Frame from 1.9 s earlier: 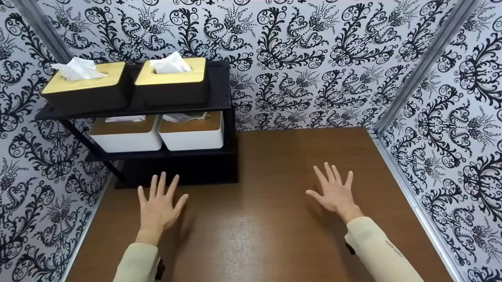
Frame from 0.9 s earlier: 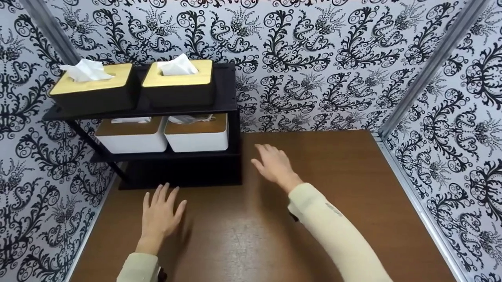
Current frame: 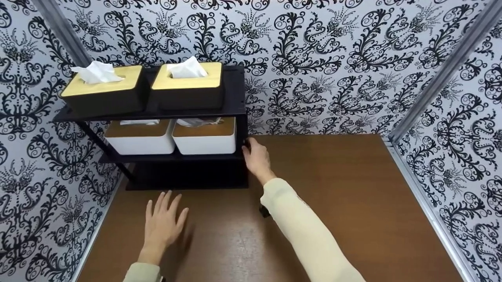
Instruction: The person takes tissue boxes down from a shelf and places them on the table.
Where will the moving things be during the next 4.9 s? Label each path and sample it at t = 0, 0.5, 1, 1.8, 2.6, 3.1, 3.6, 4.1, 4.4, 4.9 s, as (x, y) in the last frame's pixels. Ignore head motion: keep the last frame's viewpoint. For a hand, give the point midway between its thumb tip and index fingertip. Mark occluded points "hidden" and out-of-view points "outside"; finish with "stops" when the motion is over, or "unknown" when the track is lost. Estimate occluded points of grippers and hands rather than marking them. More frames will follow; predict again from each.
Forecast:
black three-tier shelf: (168, 129) (168, 129) (169, 129) (174, 130) (202, 131) (219, 132) (221, 131) (221, 131) (224, 131) (226, 131)
right hand: (245, 145) (246, 145) (246, 144) (253, 145) (281, 142) (297, 144) (299, 145) stops

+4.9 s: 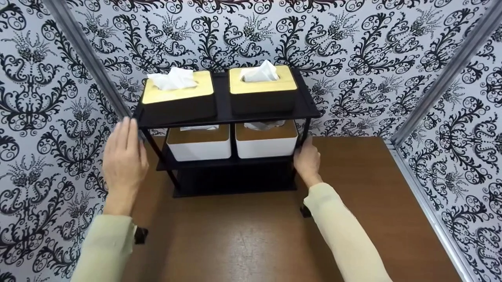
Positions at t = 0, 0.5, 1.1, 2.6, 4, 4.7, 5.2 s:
left hand: (139, 132) (146, 126) (149, 124) (154, 117) (160, 121) stops
right hand: (303, 145) (303, 146) (303, 147) (324, 93) (273, 83) (260, 84) (258, 84)

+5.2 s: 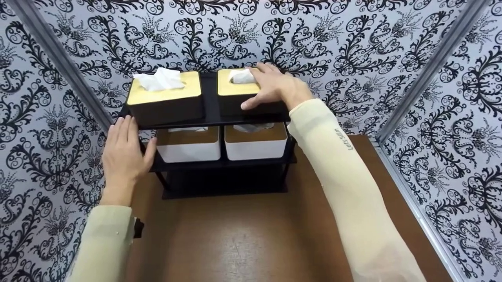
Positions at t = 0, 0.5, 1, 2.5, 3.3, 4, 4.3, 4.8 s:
black tissue box with bamboo lid: (251, 90) (250, 90) (251, 90) (306, 84) (353, 95) (361, 137) (352, 152) (339, 173)
right hand: (246, 87) (244, 90) (244, 91) (304, 83) (353, 94) (360, 136) (353, 152) (339, 174)

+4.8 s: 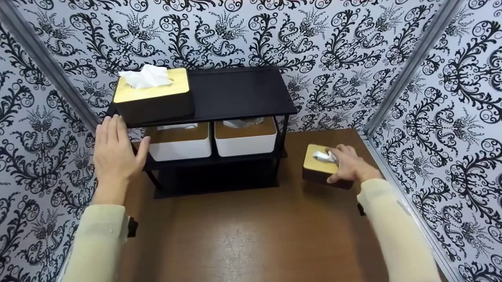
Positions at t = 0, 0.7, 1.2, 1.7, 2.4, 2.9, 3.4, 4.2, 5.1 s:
black tissue box with bamboo lid: (329, 165) (312, 182) (310, 182) (311, 179) (306, 171) stops
right hand: (328, 166) (312, 184) (311, 186) (312, 185) (310, 177) (309, 172) (310, 173) (334, 133) (314, 83)

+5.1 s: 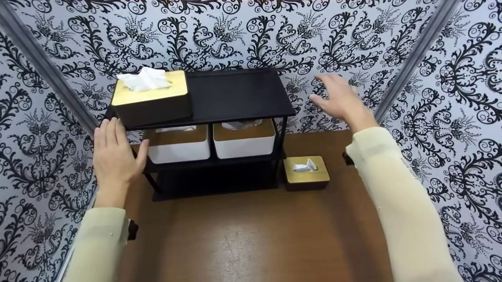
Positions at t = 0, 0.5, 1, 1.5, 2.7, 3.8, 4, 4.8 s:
black tissue box with bamboo lid: (152, 96) (152, 96) (152, 96) (152, 96) (151, 97) (164, 99) (163, 99) (180, 100)
right hand: (312, 85) (289, 85) (251, 89) (203, 94) (166, 96) (174, 99) (170, 100) (184, 100)

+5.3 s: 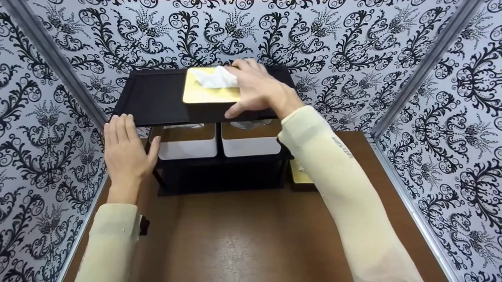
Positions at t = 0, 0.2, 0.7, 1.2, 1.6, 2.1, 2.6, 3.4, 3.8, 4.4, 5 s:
black tissue box with bamboo lid: (221, 93) (235, 93) (266, 89) (304, 86) (335, 86) (361, 104) (364, 141) (366, 180) (366, 190) (361, 192) (361, 180)
right hand: (224, 94) (237, 94) (269, 92) (307, 88) (338, 89) (366, 107) (370, 144) (371, 180) (371, 190) (366, 197) (362, 180)

